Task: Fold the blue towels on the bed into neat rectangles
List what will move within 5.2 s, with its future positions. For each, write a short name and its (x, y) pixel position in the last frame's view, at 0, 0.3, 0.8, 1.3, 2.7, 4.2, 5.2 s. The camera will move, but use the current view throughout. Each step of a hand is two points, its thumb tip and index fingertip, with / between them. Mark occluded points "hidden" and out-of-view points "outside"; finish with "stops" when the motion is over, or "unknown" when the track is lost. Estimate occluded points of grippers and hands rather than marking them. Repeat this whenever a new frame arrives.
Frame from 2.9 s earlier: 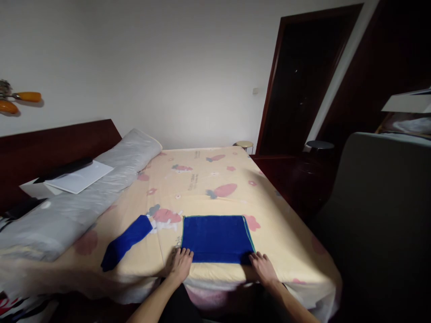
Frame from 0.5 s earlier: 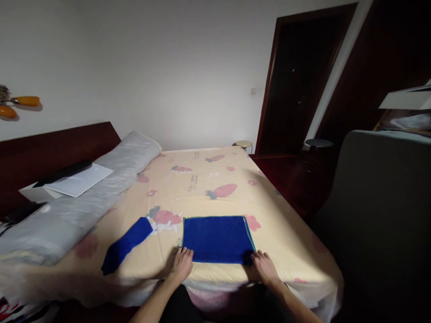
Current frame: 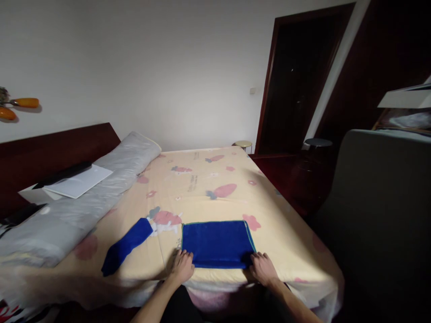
right hand: (253, 265)/(251, 262) (255, 264)/(251, 260) (257, 261)/(252, 257) (257, 259)/(250, 251) stops

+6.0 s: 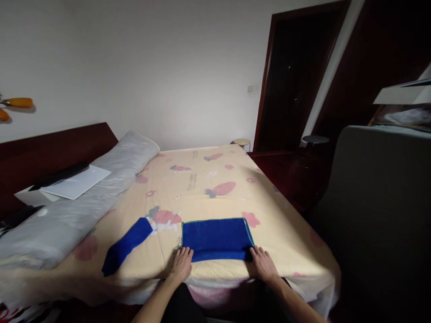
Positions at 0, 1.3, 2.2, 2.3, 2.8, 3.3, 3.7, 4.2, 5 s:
left hand: (188, 264)/(193, 251) (207, 282)/(216, 258) (185, 259)/(190, 254) (185, 258)/(190, 256) (200, 269)/(210, 259) (195, 260)/(198, 254) (183, 255)/(184, 253) (195, 260)/(202, 252) (185, 255)/(190, 245)
right hand: (257, 258)/(250, 250) (236, 281)/(222, 258) (259, 257)/(254, 254) (257, 258)/(254, 255) (241, 265)/(230, 256) (242, 260)/(236, 251) (252, 253)/(250, 252) (243, 259)/(234, 253) (247, 252)/(243, 241)

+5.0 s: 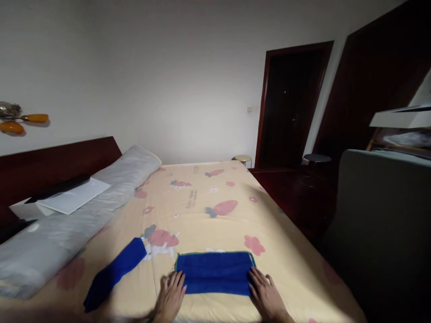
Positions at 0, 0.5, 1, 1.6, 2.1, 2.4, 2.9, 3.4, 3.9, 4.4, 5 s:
blue towel with green trim: (215, 273) (216, 270) (217, 272) (217, 271) (217, 279) (216, 276) (216, 277) (217, 276) (216, 275) (216, 275) (214, 282)
left hand: (180, 287)/(186, 274) (217, 293)/(219, 275) (185, 282)/(187, 268) (193, 292)/(199, 280) (194, 289)/(198, 277) (207, 287)/(211, 275) (188, 285)/(194, 268) (193, 284)/(194, 270) (203, 297)/(210, 281) (186, 291)/(192, 279) (210, 286)/(213, 271)
right hand: (251, 287)/(246, 272) (219, 298)/(212, 279) (254, 279)/(251, 267) (234, 293)/(229, 281) (234, 292)/(229, 282) (218, 291)/(212, 277) (238, 280)/(235, 267) (243, 278)/(241, 268) (235, 299)/(225, 280) (241, 287)/(235, 279) (214, 290)/(208, 272)

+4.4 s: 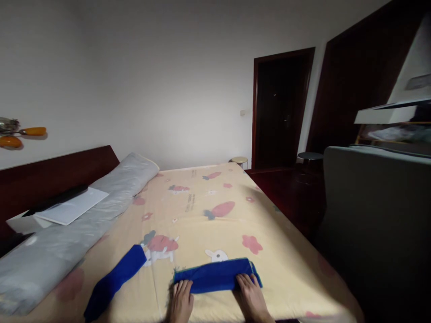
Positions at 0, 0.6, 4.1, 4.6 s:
blue towel with green trim: (217, 276) (215, 284) (225, 286) (245, 263)
left hand: (187, 294)/(193, 282) (211, 288)/(213, 273) unknown
right hand: (241, 287)/(235, 279) (215, 292)/(209, 274) (212, 259)/(216, 263) (241, 221)/(243, 223)

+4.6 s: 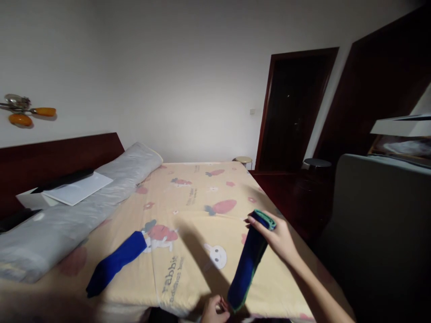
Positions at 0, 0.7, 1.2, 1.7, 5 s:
blue towel with green trim: (250, 260) (275, 235) (277, 209) (279, 255) (293, 281)
plain blue towel: (117, 260) (117, 260) (117, 260) (117, 260) (153, 230)
left hand: (232, 316)/(228, 311) (229, 314)/(227, 313) (227, 315)/(227, 314) (227, 316)/(228, 317) (142, 230)/(138, 224)
right hand: (249, 219)/(249, 221) (275, 202)/(278, 202) (282, 178)/(288, 176) (296, 242)/(299, 245) (319, 291)/(321, 288)

